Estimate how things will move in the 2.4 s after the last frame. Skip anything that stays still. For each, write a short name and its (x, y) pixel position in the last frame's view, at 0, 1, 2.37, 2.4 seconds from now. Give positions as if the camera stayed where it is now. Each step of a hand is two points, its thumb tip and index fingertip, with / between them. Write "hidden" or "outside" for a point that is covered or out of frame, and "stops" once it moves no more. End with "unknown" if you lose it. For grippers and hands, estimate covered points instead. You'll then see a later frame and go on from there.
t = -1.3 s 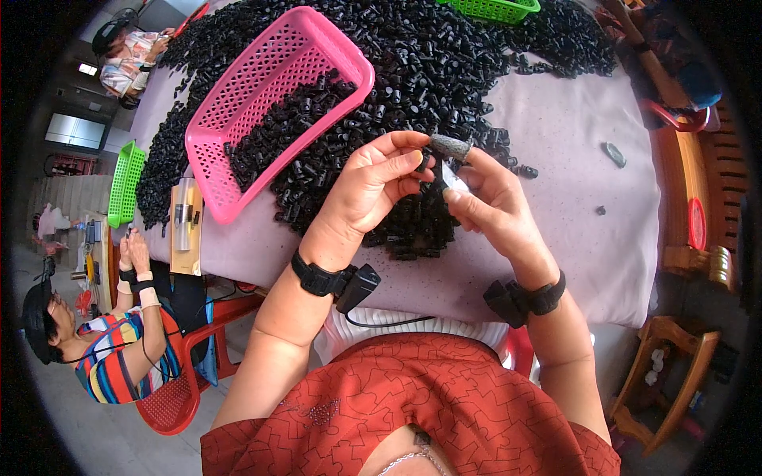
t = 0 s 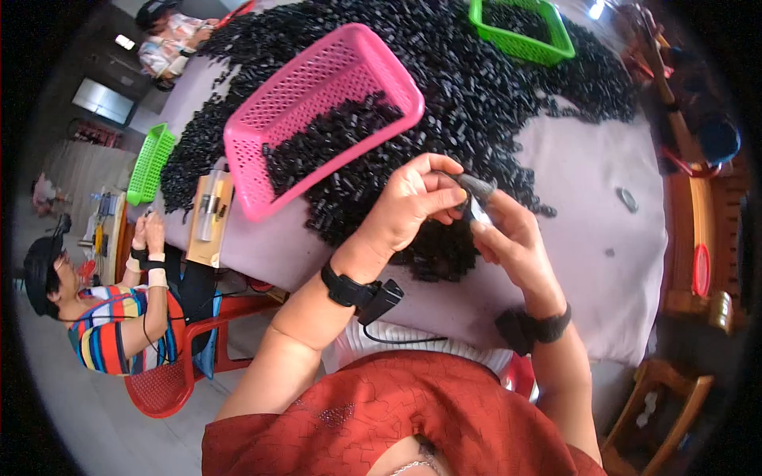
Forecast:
left hand: (460, 192)/(459, 171) (430, 199)/(430, 181) (457, 191)/(468, 181) (456, 191)/(468, 181)

